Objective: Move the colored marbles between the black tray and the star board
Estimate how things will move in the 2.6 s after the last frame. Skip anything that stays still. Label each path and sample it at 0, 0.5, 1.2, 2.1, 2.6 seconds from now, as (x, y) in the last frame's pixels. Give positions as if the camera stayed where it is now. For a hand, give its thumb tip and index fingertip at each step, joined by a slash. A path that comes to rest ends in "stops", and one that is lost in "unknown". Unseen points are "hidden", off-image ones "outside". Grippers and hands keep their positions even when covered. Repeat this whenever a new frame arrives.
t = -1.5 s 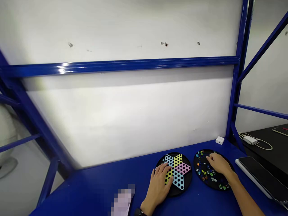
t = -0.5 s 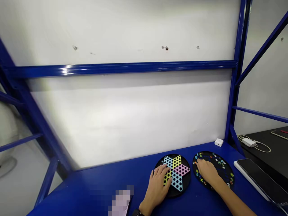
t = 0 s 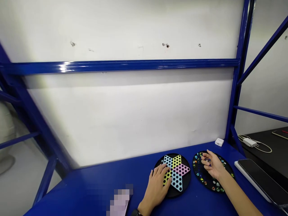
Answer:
handful of dark blue marbles: (209, 161) hidden hidden (186, 183) (186, 183)
right hand: (205, 150)/(205, 155) (200, 155)/(206, 165) (183, 165)/(186, 175) (203, 172)/(200, 170) (199, 175)/(197, 174)

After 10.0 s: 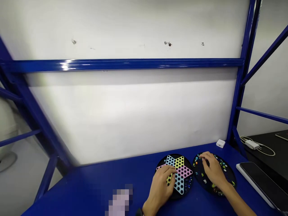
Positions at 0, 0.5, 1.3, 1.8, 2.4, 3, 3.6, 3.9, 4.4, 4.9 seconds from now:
left hand: (173, 175)/(178, 174) (169, 174)/(172, 175) (171, 177)/(174, 179) (172, 179)/(176, 181) (173, 180)/(176, 181) (173, 180)/(176, 182) stops
right hand: (202, 159)/(198, 159) (202, 160)/(198, 156) (199, 159)/(198, 160) (189, 161)/(186, 160) (207, 146)/(204, 148) (218, 161)/(217, 161) (204, 158)/(203, 159) (205, 168)/(206, 169) (207, 173)/(211, 173) (207, 160)/(212, 165)

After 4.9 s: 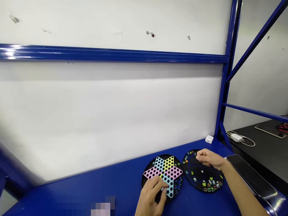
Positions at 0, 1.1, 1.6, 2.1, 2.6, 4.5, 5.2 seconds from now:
handful of green marbles: hidden hidden hidden (198, 157) hidden hidden (174, 164)
right hand: (197, 159)/(203, 163) (189, 172)/(195, 166) (195, 176)/(197, 172) (197, 155)/(196, 158) (194, 156)/(194, 159) (167, 174)/(165, 166) (206, 152)/(202, 149)

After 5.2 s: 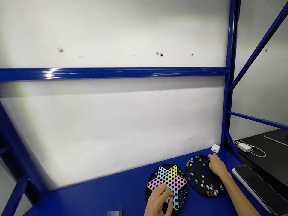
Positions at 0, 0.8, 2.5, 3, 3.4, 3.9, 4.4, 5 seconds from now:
handful of light blue marbles: hidden (212, 154) hidden (195, 159) hidden hidden hidden hidden
right hand: (213, 161)/(209, 158) (208, 148)/(209, 151) (190, 161)/(191, 163) (193, 154)/(194, 157) (189, 158)/(191, 163) (189, 166)/(188, 166) unknown

